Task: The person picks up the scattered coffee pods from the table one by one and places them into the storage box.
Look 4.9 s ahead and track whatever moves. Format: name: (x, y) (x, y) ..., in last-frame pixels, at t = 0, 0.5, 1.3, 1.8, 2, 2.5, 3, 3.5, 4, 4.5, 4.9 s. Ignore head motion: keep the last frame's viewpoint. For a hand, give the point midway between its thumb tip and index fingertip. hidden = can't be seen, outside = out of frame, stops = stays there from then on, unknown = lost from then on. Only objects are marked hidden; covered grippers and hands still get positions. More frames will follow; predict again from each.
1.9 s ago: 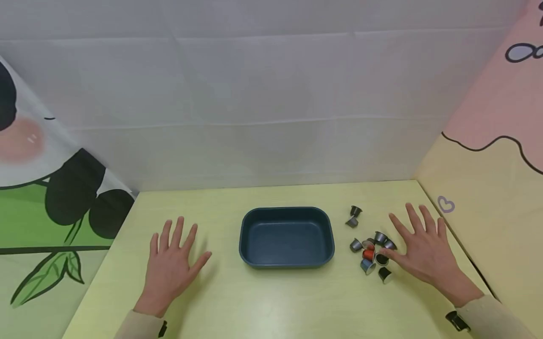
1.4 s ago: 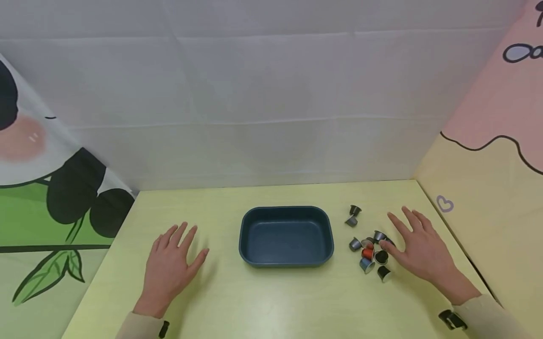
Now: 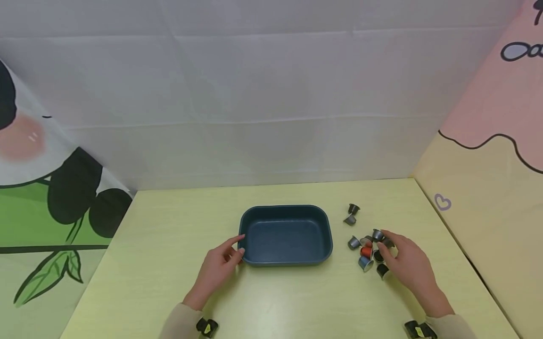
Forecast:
black coffee pod: (379, 255) (379, 255) (379, 255) (380, 255) (380, 254) (381, 254) (384, 248) (374, 234) (355, 227) (341, 222) (319, 215)
left hand: (238, 242) (246, 240) (247, 241) (248, 240) (248, 241) (248, 240) (248, 240) (247, 239) (245, 238) (252, 243) (252, 243)
right hand: (371, 238) (374, 238) (369, 250) (370, 252) (370, 253) (371, 251) (375, 245) (364, 233) (345, 226) (330, 221) (308, 214)

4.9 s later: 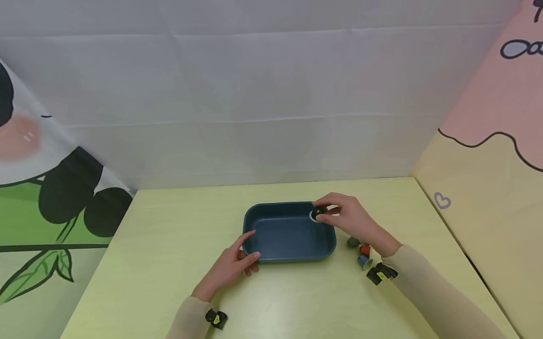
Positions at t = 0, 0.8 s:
black coffee pod: (318, 214) (292, 208)
right hand: (307, 212) (281, 205)

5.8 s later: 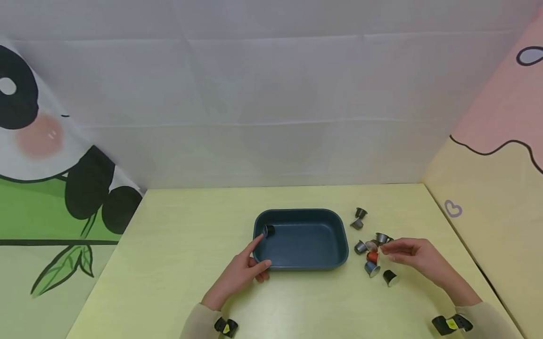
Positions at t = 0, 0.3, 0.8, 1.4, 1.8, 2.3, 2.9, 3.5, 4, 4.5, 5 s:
black coffee pod: (390, 278) (390, 278) (390, 278) (391, 277) (390, 277) (391, 276) (394, 270) (397, 258) (393, 246) (383, 235) (369, 223)
right hand: (377, 251) (387, 263) (385, 271) (381, 274) (380, 274) (379, 274) (381, 268) (386, 256) (381, 245) (373, 234) (360, 222)

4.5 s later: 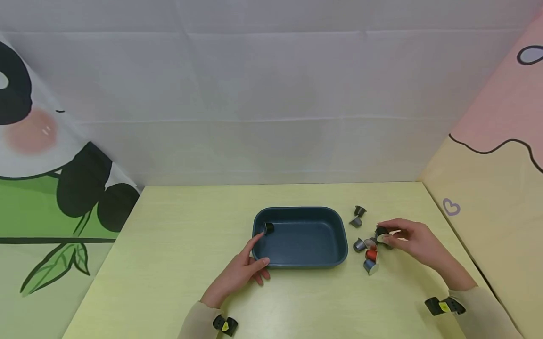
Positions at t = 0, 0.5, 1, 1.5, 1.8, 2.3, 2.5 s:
black coffee pod: (383, 234) (368, 221) (353, 212) (338, 207) (328, 206) (309, 204) (301, 204)
right hand: (372, 232) (359, 220) (343, 211) (328, 206) (318, 204) (299, 203) (292, 203)

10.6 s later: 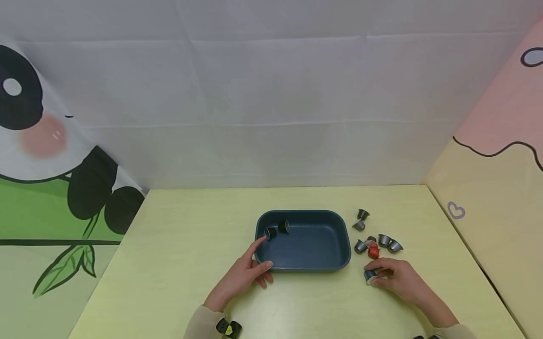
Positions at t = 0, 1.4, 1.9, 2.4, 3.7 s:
blue coffee pod: (371, 276) (376, 258) (371, 245) (361, 224) (323, 203)
right hand: (359, 274) (365, 257) (360, 243) (351, 224) (314, 201)

